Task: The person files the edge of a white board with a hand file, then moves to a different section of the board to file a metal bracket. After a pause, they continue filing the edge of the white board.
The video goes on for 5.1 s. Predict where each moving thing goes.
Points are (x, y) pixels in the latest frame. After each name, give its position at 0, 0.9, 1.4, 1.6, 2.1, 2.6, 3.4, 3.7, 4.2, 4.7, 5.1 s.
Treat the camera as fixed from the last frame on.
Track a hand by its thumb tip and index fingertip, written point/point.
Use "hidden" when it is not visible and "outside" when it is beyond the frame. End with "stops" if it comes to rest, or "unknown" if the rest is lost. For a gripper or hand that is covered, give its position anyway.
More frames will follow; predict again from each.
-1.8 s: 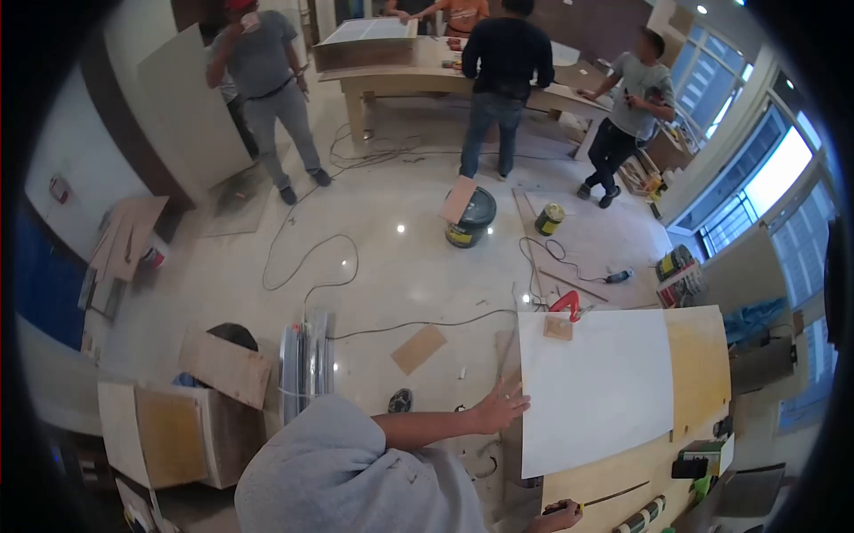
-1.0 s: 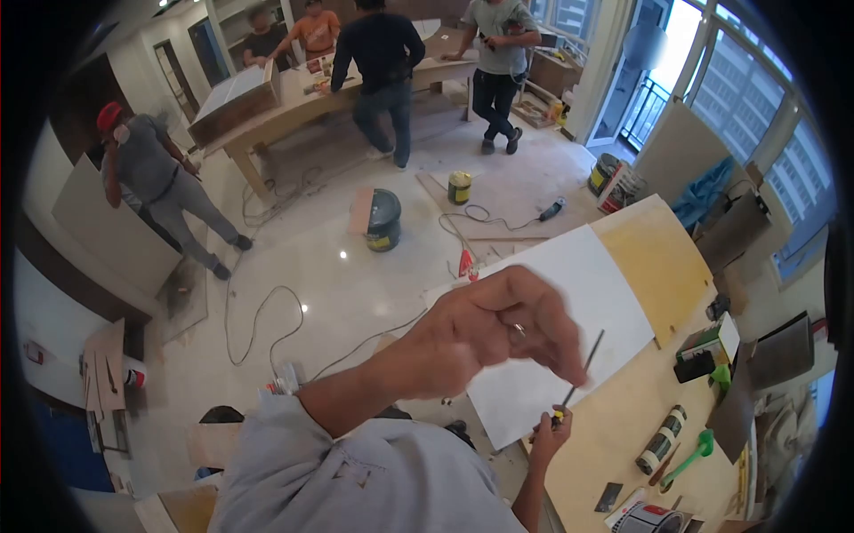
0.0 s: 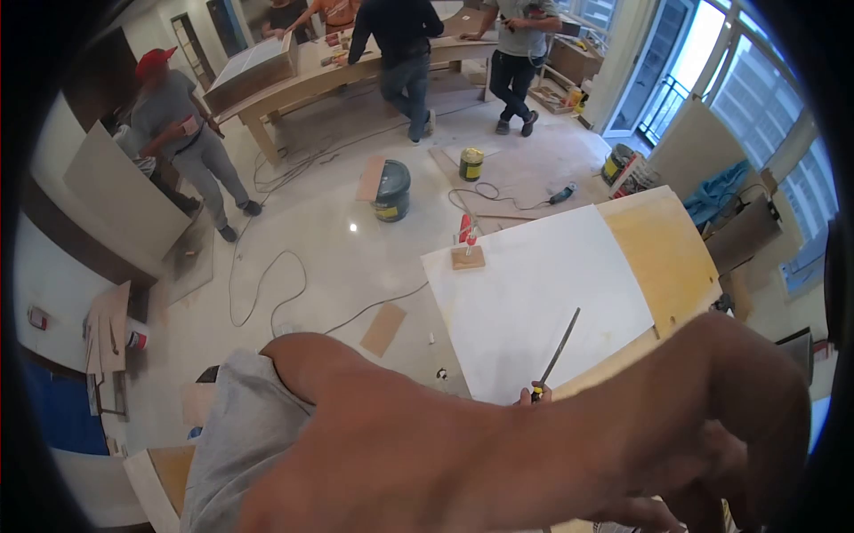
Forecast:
metal hand file with black and yellow handle: (552, 362) (600, 360) (524, 254) (492, 228) (421, 232) (402, 240) (419, 212) (408, 249) (410, 276) (420, 270) (422, 253)
left hand: outside/(704, 480) (424, 267)/(412, 258) (427, 261)/(422, 258) (428, 262)/(425, 254) (422, 245)/(421, 250) (393, 220)/(399, 225) (397, 206)/(413, 215) (397, 210)/(407, 215) (407, 241)/(409, 247) (412, 250)/(417, 255) (414, 250)/(420, 254)
right hand: (524, 390)/(543, 385) (571, 376)/(580, 375) (487, 287)/(504, 281) (462, 269)/(478, 260) (417, 263)/(432, 254) (397, 243)/(406, 235) (420, 243)/(434, 235) (402, 265)/(417, 264) (400, 287)/(416, 272) (409, 275)/(417, 258) (414, 238)/(417, 229)

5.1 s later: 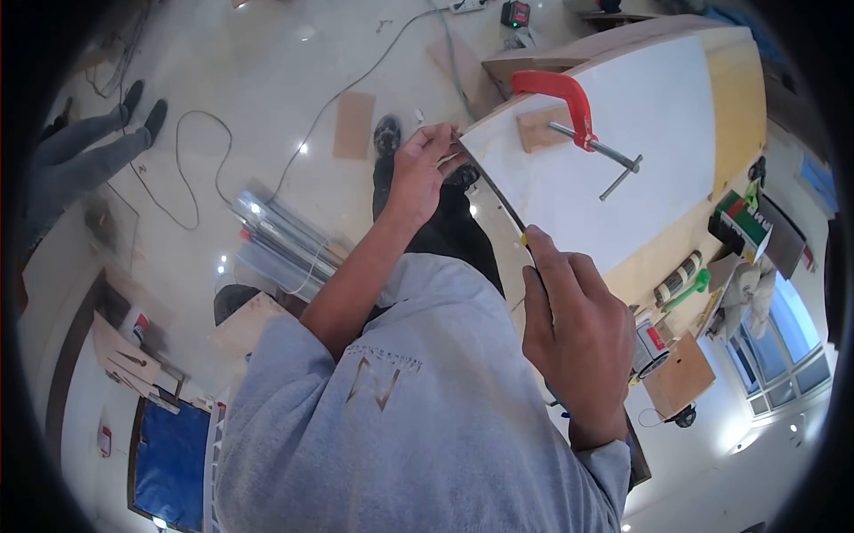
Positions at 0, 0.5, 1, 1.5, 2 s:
metal hand file with black and yellow handle: (511, 213) (507, 198) (508, 192) (438, 224) (424, 316)
left hand: (444, 128)/(454, 129) (446, 124)/(458, 125) (448, 123)/(460, 127) (347, 160)/(347, 151) (429, 318)/(431, 279)
right hand: (537, 278)/(534, 236) (548, 271)/(537, 214) (544, 254)/(537, 204) (480, 289)/(478, 246) (477, 346)/(470, 320)

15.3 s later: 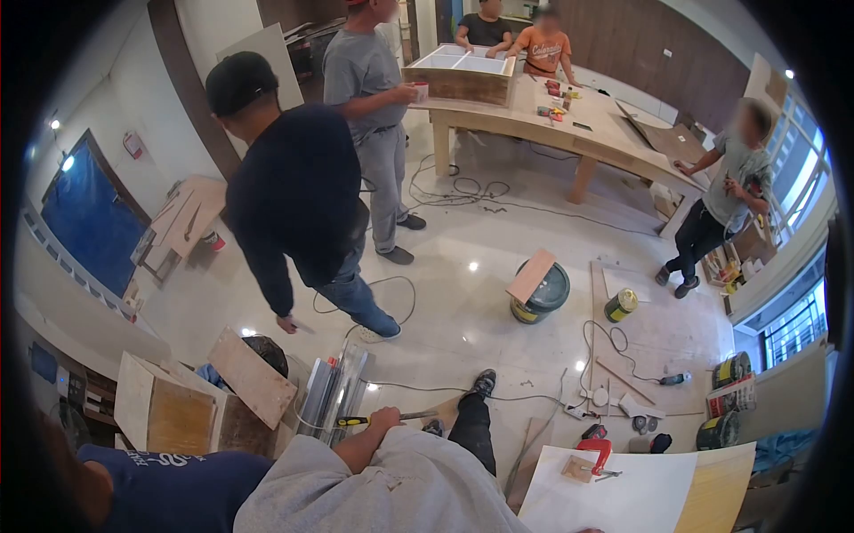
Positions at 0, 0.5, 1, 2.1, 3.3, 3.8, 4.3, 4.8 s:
metal hand file with black and yellow handle: (387, 417) (387, 418) (386, 418) (386, 419) (387, 417) (391, 403) (541, 307) (658, 395)
left hand: (405, 427)/(395, 418) (406, 427)/(395, 418) (399, 425)/(393, 418) (404, 426)/(394, 419) (401, 424)/(395, 417) (415, 407)/(402, 405) (526, 302)/(536, 329) (664, 393)/(645, 408)

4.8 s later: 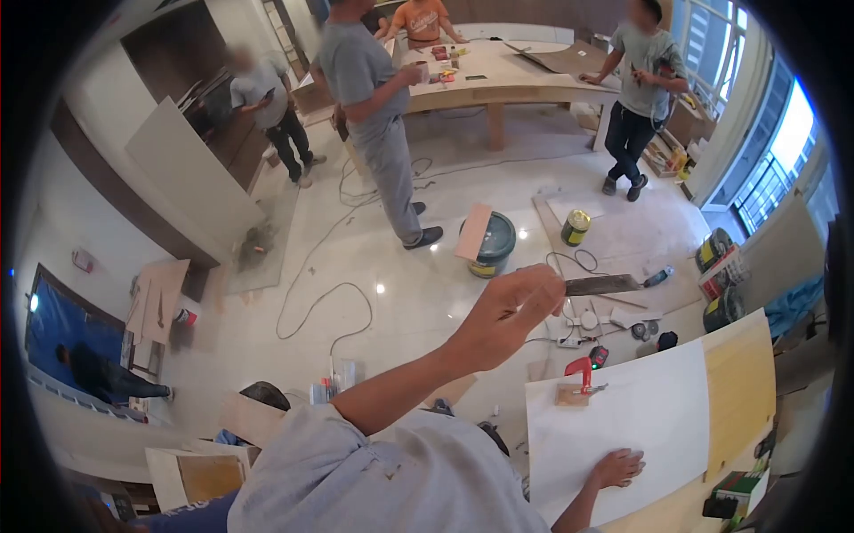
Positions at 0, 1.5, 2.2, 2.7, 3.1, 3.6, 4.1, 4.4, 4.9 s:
metal hand file with black and yellow handle: (550, 289) (435, 334) (404, 384) (420, 385) (432, 390) (437, 388) (439, 385) (446, 376) (446, 370)
left hand: (549, 285)/(548, 308) (454, 333)/(449, 335) (419, 378)/(414, 381) (437, 389)/(431, 386) (442, 401)/(442, 391) (443, 398)/(442, 388) (448, 396)/(445, 384) (449, 391)/(448, 377) (453, 383)/(454, 373)

